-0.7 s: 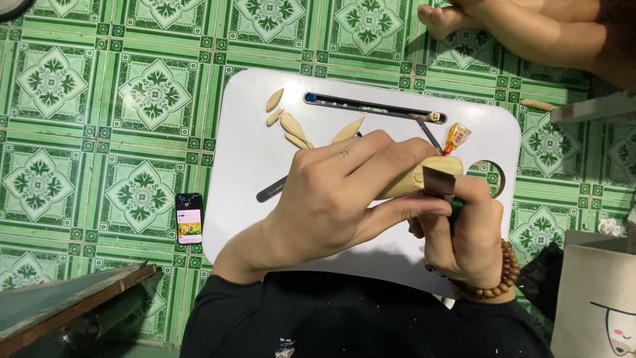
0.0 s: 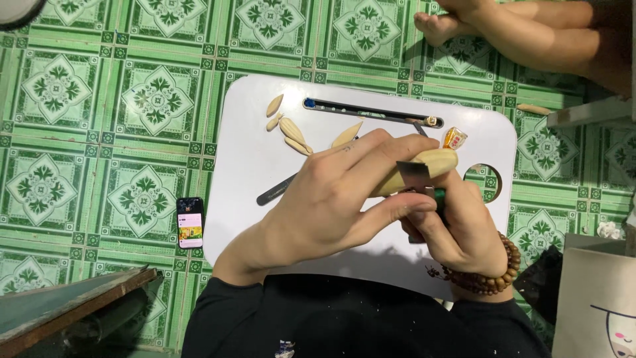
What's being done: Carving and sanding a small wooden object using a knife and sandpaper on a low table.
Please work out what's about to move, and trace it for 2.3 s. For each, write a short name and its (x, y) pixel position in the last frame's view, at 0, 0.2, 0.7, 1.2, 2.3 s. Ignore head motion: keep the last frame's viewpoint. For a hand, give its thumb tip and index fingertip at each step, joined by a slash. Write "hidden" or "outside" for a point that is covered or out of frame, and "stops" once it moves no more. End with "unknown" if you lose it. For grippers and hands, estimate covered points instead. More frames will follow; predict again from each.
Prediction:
pale carved wooden piece: (412, 172) (406, 156) (420, 162) (406, 160) (419, 178)
green-handled carving knife: (432, 194) (457, 188) (432, 190) (443, 172) (439, 195)
left hand: (429, 204)/(429, 139) (434, 213)/(426, 119) (437, 204)/(429, 134) (440, 196)/(424, 129) (438, 199)/(423, 154)
right hand: (418, 208)/(413, 184) (460, 214)/(444, 154) (438, 212)/(442, 157) (446, 196)/(451, 139) (434, 204)/(430, 192)

